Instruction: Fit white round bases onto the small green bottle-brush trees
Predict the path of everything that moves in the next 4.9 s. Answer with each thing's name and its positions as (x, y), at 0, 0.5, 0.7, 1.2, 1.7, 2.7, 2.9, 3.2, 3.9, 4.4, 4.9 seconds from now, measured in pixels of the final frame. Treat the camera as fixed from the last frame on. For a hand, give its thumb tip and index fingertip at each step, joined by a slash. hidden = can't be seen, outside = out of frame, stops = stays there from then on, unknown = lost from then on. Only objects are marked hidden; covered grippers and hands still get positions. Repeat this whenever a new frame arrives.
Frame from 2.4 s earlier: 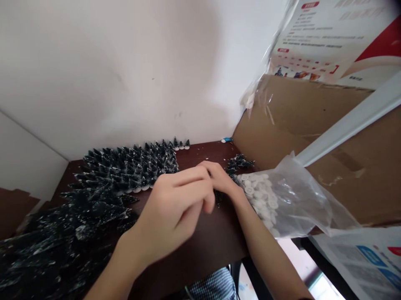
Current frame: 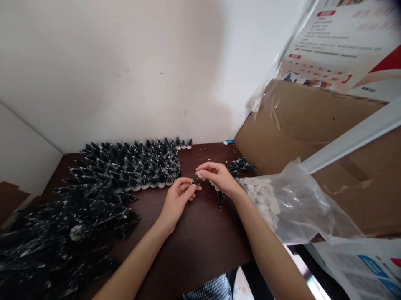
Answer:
left hand: (199, 184)/(192, 183) (200, 184)/(193, 183) (200, 184)/(193, 183) (200, 184)/(193, 184) (199, 184)/(194, 183) (199, 185)/(193, 183) (199, 184)/(193, 183) (199, 183)/(194, 183) (199, 184)/(194, 183) (197, 183)/(187, 189) (195, 183)/(190, 180)
right hand: (198, 173)/(196, 171) (197, 174)/(196, 172) (197, 175)/(196, 172) (197, 175)/(196, 173) (196, 178)/(195, 174) (196, 179)/(195, 175) (196, 179)/(195, 175) (196, 179)/(196, 175) (196, 180)/(196, 175) (198, 182)/(196, 174) (198, 186)/(195, 176)

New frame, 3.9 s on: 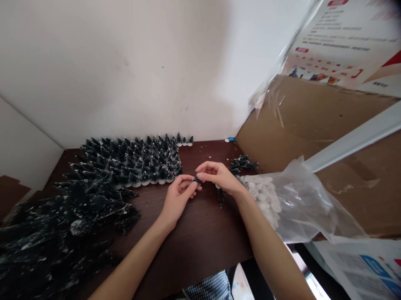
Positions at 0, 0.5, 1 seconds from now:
left hand: (200, 181)/(195, 180) (198, 180)/(188, 186) (196, 180)/(190, 177)

